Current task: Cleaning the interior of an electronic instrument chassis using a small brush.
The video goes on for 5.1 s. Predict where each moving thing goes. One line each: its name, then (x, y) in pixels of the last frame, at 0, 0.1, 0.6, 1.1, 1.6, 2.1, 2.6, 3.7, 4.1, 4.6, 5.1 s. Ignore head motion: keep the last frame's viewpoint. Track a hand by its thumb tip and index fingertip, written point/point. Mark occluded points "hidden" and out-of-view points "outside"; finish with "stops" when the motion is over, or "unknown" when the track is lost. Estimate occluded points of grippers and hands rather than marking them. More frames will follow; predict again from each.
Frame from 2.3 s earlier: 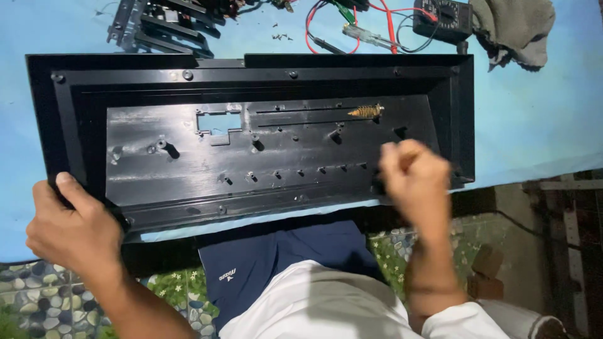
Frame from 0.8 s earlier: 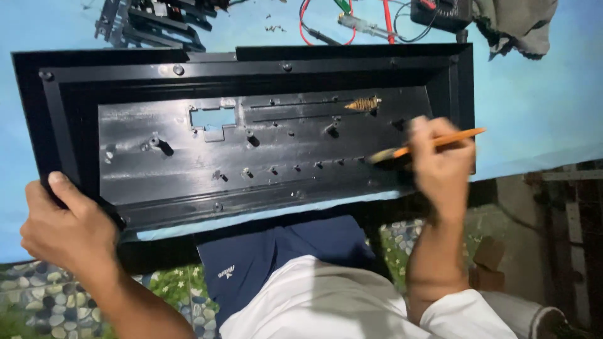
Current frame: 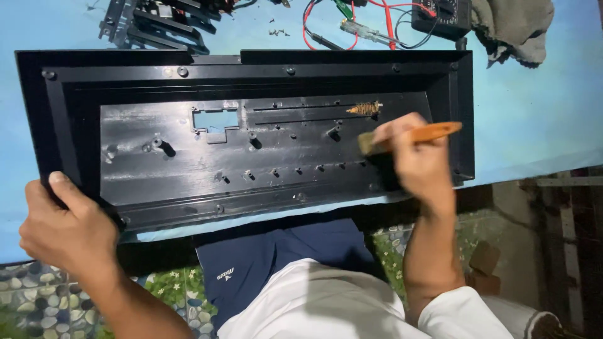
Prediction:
small paintbrush with orange handle: (411, 136) (436, 123) (409, 110) (375, 123) (443, 109) (460, 96) (410, 66) (351, 131) (351, 144) (335, 157) (313, 160)
left hand: (53, 178)/(63, 201) (56, 178)/(68, 203) (57, 177)/(68, 205) (52, 177)/(64, 203) (54, 176)/(66, 204) (54, 176)/(66, 200) (54, 177)/(61, 199) (50, 173)/(58, 194) (48, 175)/(54, 193) (52, 175)/(62, 197) (48, 174)/(58, 196)
right hand: (395, 126)/(384, 137) (429, 109)/(418, 124) (398, 112)/(394, 131) (356, 120)/(349, 130) (431, 95)/(419, 110) (469, 79)/(451, 88) (405, 51)/(396, 57) (334, 135)/(329, 141) (333, 144)/(333, 147) (322, 164)/(323, 166) (303, 163)/(303, 165)

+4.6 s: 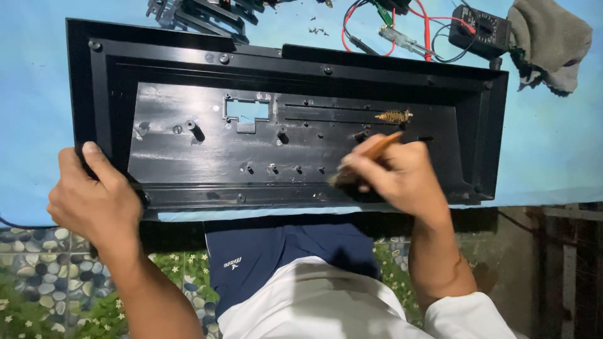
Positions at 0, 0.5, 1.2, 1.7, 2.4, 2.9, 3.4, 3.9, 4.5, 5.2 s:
small paintbrush with orange handle: (366, 157) (344, 158) (313, 157) (293, 150) (278, 120) (253, 120) (251, 122) (239, 92) (261, 75) (261, 72)
left hand: (87, 147)/(93, 170) (84, 145)/(90, 168) (77, 143)/(82, 162) (75, 144)/(82, 161) (74, 141)/(77, 159) (66, 140)/(71, 161) (34, 132)/(50, 155) (21, 128)/(39, 150) outside/(11, 134) outside
right hand: (351, 163)/(351, 165) (334, 160)/(333, 162) (303, 161)/(303, 159) (276, 158)/(277, 159) (260, 128)/(256, 126) (265, 127)/(238, 106) (248, 140)/(249, 139) (233, 103)/(222, 103) (243, 83)/(244, 97) (246, 84)/(249, 79)

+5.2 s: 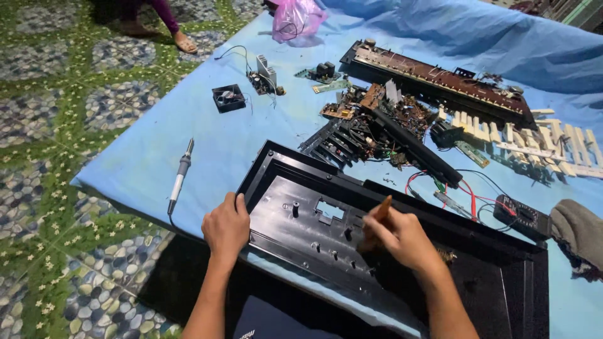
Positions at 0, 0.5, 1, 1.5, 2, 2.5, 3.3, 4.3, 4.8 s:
small paintbrush with orange handle: (375, 222) (389, 204) (398, 200) (373, 208) (378, 192) (359, 198) (365, 190) (393, 195) (408, 200)
right hand: (365, 225)/(366, 224) (377, 200)/(376, 202) (389, 197)/(385, 195) (365, 210)/(366, 212) (371, 196)/(374, 196) (350, 204)/(351, 205) (360, 196)/(365, 196) (385, 200)/(389, 201) (400, 206)/(406, 205)

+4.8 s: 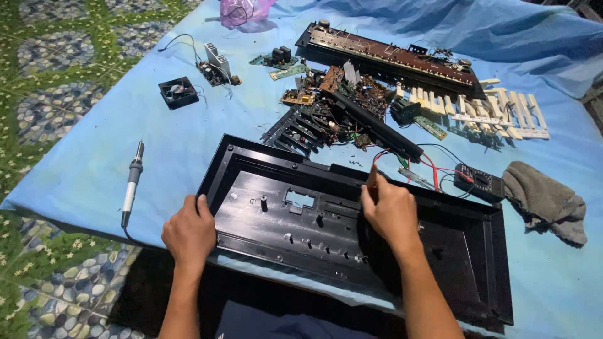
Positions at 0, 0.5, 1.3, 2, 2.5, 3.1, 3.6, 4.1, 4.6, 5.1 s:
small paintbrush with orange handle: (371, 184) (348, 200) (360, 200) (390, 196) (380, 197) (405, 208) (443, 216) (495, 221) (479, 230) (498, 241)
left hand: (201, 198)/(198, 212) (202, 198)/(199, 211) (204, 208)/(199, 211) (208, 206)/(201, 212) (209, 207)/(200, 211) (211, 207)/(200, 210) (213, 207)/(205, 211) (213, 207)/(205, 211) (213, 209)/(203, 215) (212, 214)/(203, 220)
right hand: (365, 191)/(370, 189) (350, 208)/(346, 198) (361, 213)/(360, 201) (385, 202)/(389, 200) (379, 210)/(383, 207) (397, 213)/(400, 210) (437, 214)/(444, 216) (504, 210)/(509, 219) (476, 221)/(483, 231) (510, 231)/(501, 239)

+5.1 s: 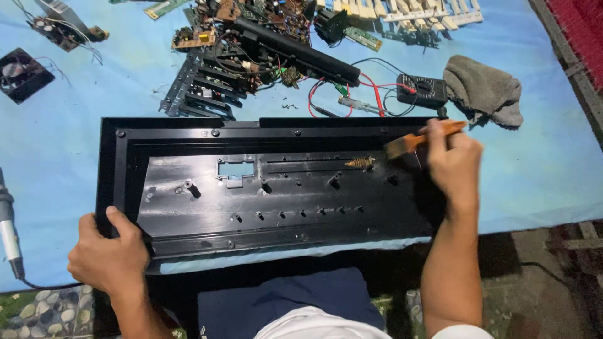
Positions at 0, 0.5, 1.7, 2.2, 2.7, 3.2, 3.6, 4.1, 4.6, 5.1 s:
small paintbrush with orange handle: (424, 137) (431, 143) (372, 111) (346, 117) (316, 118) (301, 123) (304, 128) (300, 125) (296, 135) (308, 148)
left hand: (109, 212)/(101, 223) (111, 212)/(98, 223) (117, 207)/(109, 219) (119, 205)/(112, 218) (119, 202)/(110, 215) (119, 200)/(113, 214) (117, 203)/(110, 218) (116, 204)/(108, 218) (117, 207)/(107, 220) (120, 218)/(114, 231)
right hand: (434, 123)/(427, 133) (433, 139)/(436, 138) (364, 113)/(375, 109) (342, 121)/(349, 111) (323, 129)/(330, 118) (298, 134)/(305, 126) (309, 136)/(311, 129) (296, 138)/(305, 135) (291, 137)/(292, 139) (301, 146)/(302, 149)

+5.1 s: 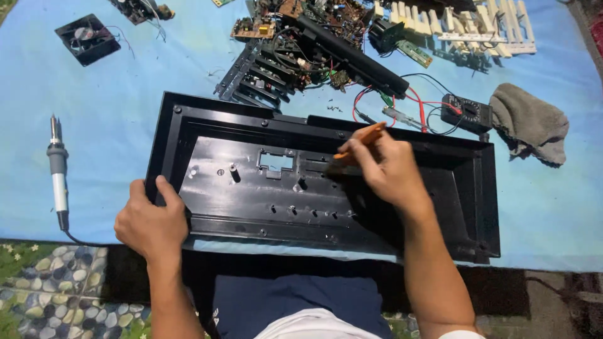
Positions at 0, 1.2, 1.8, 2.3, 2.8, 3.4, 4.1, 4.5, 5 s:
small paintbrush with orange handle: (356, 147) (303, 145) (269, 142) (220, 133) (224, 131) (252, 130) (282, 121) (279, 136) (286, 139)
right hand: (350, 144)/(349, 147) (294, 144)/(294, 144) (261, 143)/(265, 147) (213, 140)/(208, 131) (221, 141)/(222, 136) (249, 133)/(256, 137) (274, 120)/(279, 127) (269, 138)/(277, 146) (276, 141)/(291, 144)

